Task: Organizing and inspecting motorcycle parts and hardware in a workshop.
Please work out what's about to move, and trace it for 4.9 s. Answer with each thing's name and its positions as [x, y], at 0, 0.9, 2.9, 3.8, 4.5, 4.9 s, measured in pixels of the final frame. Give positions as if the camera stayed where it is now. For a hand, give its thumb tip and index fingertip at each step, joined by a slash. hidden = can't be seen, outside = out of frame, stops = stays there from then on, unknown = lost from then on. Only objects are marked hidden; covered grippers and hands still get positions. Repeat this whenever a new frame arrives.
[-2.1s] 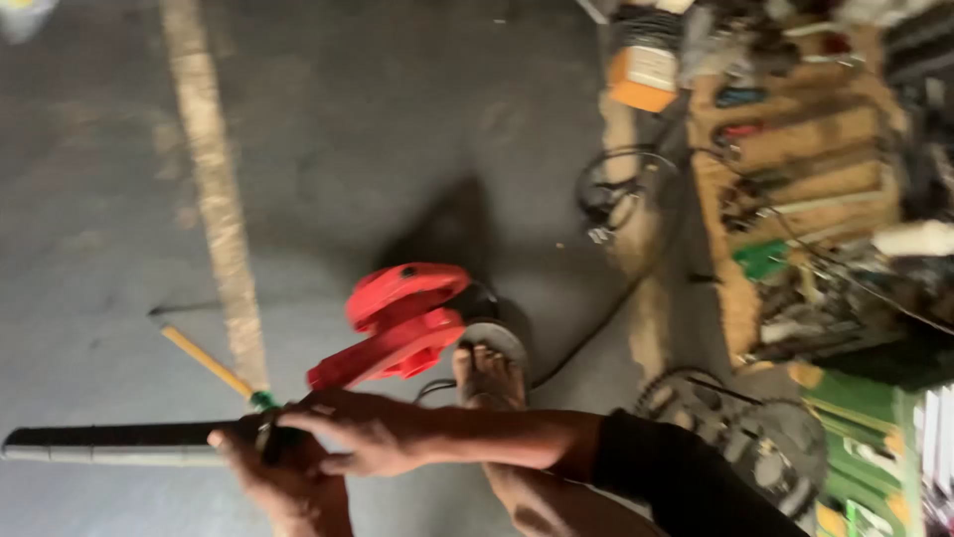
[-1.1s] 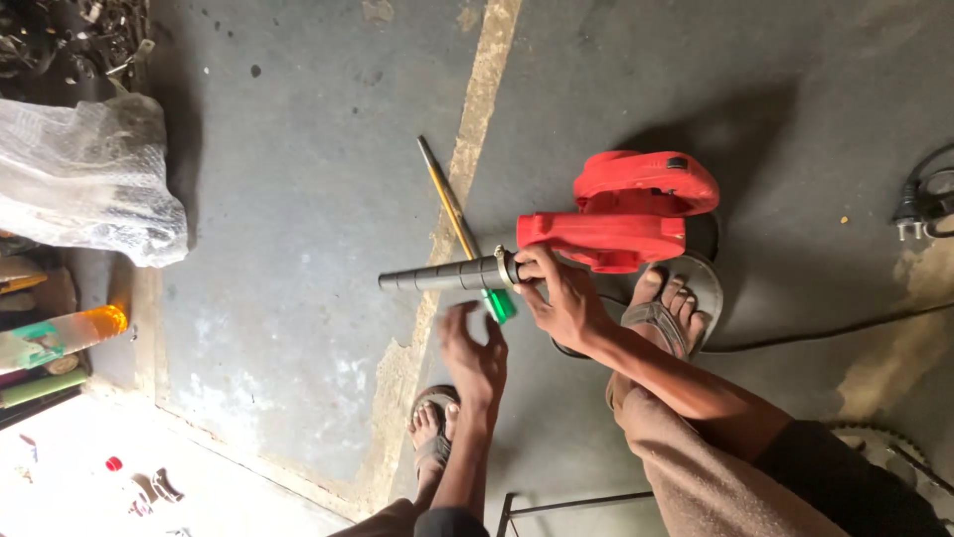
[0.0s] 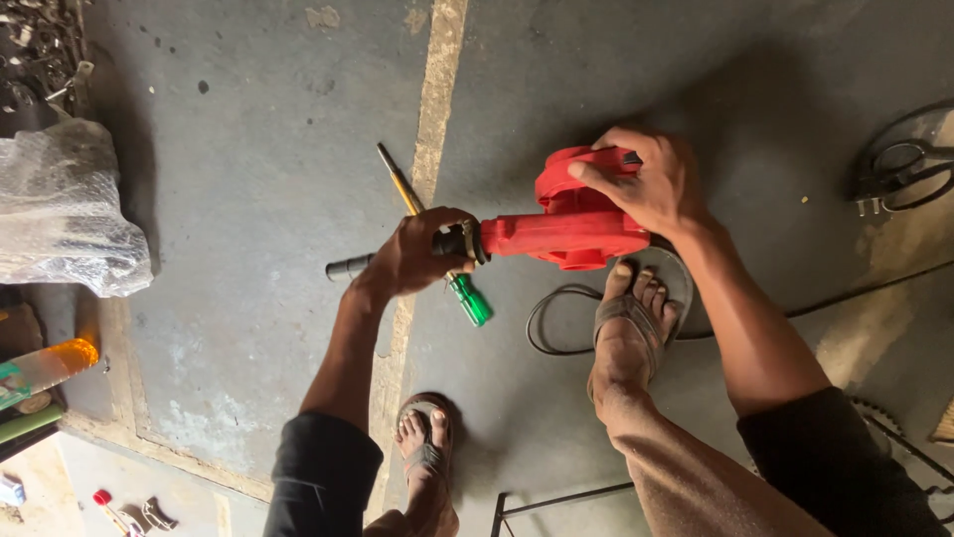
red electric air blower: [581, 216] [573, 224] [537, 227] [530, 198] [537, 191] [536, 182]
black blower nozzle tube with metal clamp: [402, 254] [417, 304] [392, 263] [392, 249] [398, 242] [396, 237]
long screwdriver with yellow shaft and green handle: [431, 234] [431, 234] hidden [530, 406] [537, 394] [537, 396]
left hand: [471, 270]/[473, 223] [497, 288]/[492, 248] [473, 259]/[463, 224] [484, 227]/[461, 201] [481, 226]/[466, 196] [478, 210]/[462, 179]
right hand: [573, 165]/[597, 152] [555, 189]/[571, 161] unknown

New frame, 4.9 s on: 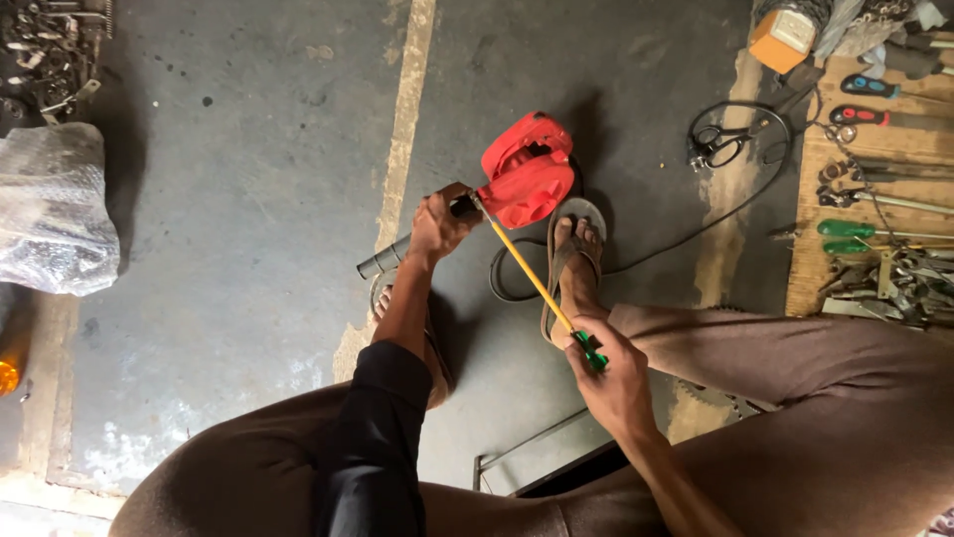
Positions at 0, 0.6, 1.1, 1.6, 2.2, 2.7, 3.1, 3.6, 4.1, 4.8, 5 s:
red electric air blower: [526, 172] [526, 166] [529, 163] [527, 162] [532, 159] [533, 157] [534, 152] [536, 153] [540, 155] stops
black blower nozzle tube with metal clamp: [414, 240] [416, 241] [417, 236] [416, 238] [421, 230] [424, 231] [425, 225] [426, 226] [432, 227] stops
long screwdriver with yellow shaft and green handle: [543, 292] [543, 292] [547, 288] [543, 291] [556, 284] [562, 268] [564, 265] [562, 270] [564, 270] stops
left hand: [482, 213]/[468, 190] [472, 214]/[471, 181] [480, 210]/[471, 173] [480, 210]/[473, 174] [485, 205]/[480, 170] [490, 203]/[482, 167] [491, 198]/[483, 164] [491, 199]/[486, 171] [492, 200]/[488, 176] [498, 200]/[497, 176] [499, 198]/[497, 175]
right hand: [568, 340]/[572, 326] [583, 330]/[572, 324] [582, 327]/[576, 330] [576, 332]/[570, 338] [597, 314]/[592, 330] [592, 309]/[604, 314] [593, 308]/[615, 303] [602, 302]/[605, 319] [593, 308]/[607, 307] [594, 313]/[599, 320] [602, 310]/[605, 327]

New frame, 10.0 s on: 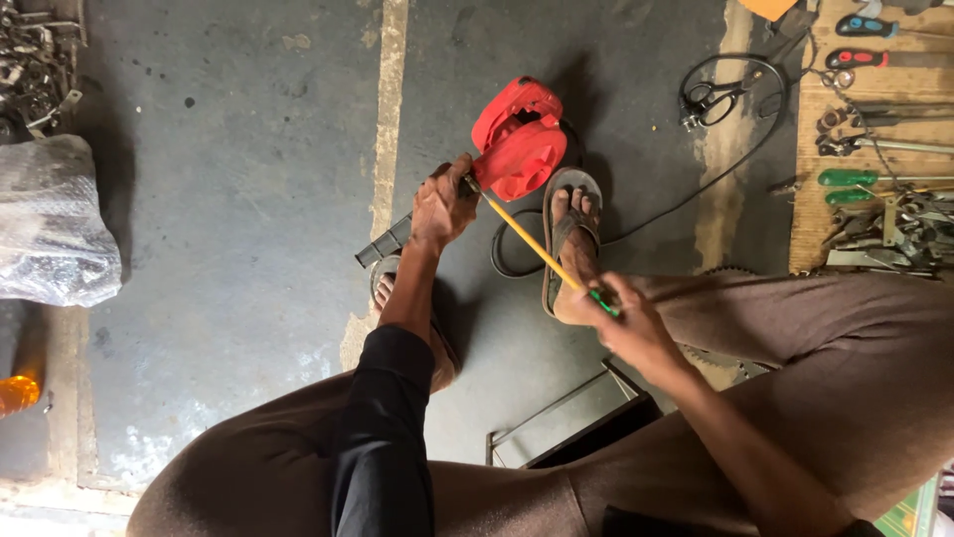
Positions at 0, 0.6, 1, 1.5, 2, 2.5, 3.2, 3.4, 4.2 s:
left hand: [475, 195]/[468, 157] [471, 192]/[468, 156] [470, 186]/[468, 157] [457, 180]/[455, 168] [466, 183]/[458, 165] [471, 187]/[465, 166] stops
right hand: [581, 295]/[586, 307] [590, 285]/[596, 303] [589, 280]/[596, 299] [579, 285]/[590, 286] [579, 285]/[596, 293] [587, 285]/[584, 299] stops

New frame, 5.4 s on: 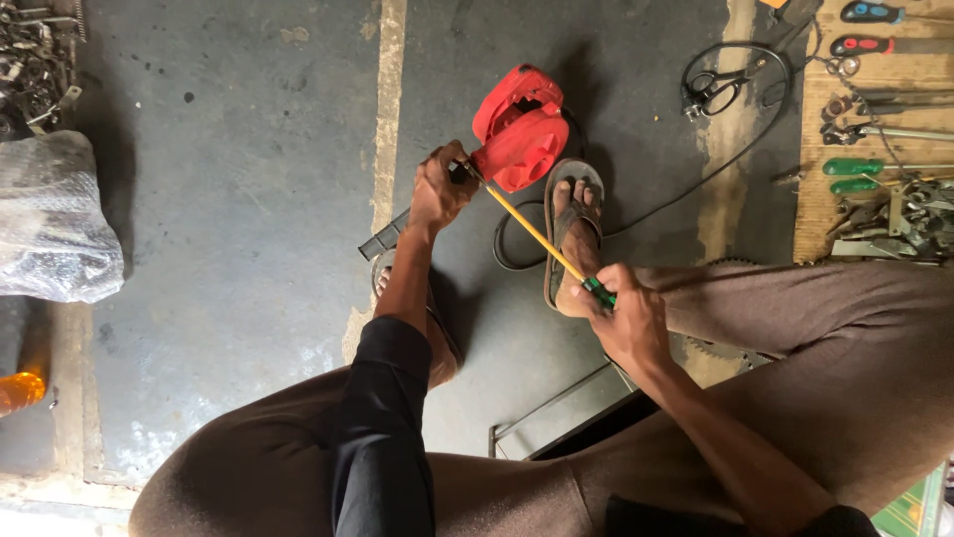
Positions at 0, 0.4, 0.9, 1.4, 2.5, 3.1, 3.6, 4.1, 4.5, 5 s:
right hand: [577, 282]/[597, 284] [572, 285]/[591, 284] [578, 287]/[575, 295] [575, 282]/[580, 289] [578, 286]/[575, 306] [572, 290]/[589, 291] [578, 287]/[593, 290] [576, 288]/[585, 300] [578, 299]/[592, 282] [575, 293]/[578, 267]

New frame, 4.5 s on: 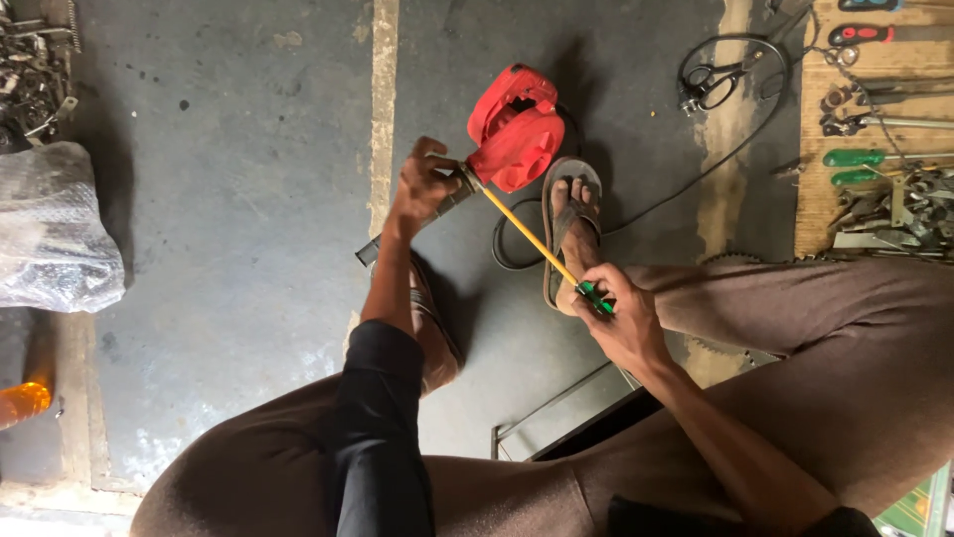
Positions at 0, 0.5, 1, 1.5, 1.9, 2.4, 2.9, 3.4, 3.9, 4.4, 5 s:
red electric air blower: [516, 130] [510, 127] [505, 130] [503, 129] [499, 121] [501, 117] [502, 116] stops
long screwdriver with yellow shaft and green handle: [544, 251] [541, 247] [540, 241] [542, 252] [533, 248] [533, 245] [535, 242] [538, 238] [536, 235] stops
left hand: [454, 184]/[448, 155] [465, 182]/[456, 174] [463, 187]/[452, 174] [462, 188]/[445, 177] [449, 168]/[446, 170] [438, 165]/[446, 168] [394, 161]/[442, 160] [400, 156]/[450, 163] [445, 167]/[442, 161] [458, 164]/[445, 162] [427, 154]/[445, 155]
right hand: [572, 298]/[586, 279] [569, 292]/[572, 266] [575, 288]/[575, 262] [590, 281]/[584, 284] [581, 276]/[573, 299] [574, 272]/[571, 290] [572, 272]/[581, 275] [564, 286]/[586, 276] [567, 279]/[583, 279] [572, 278]/[576, 289] [564, 275]/[563, 279]

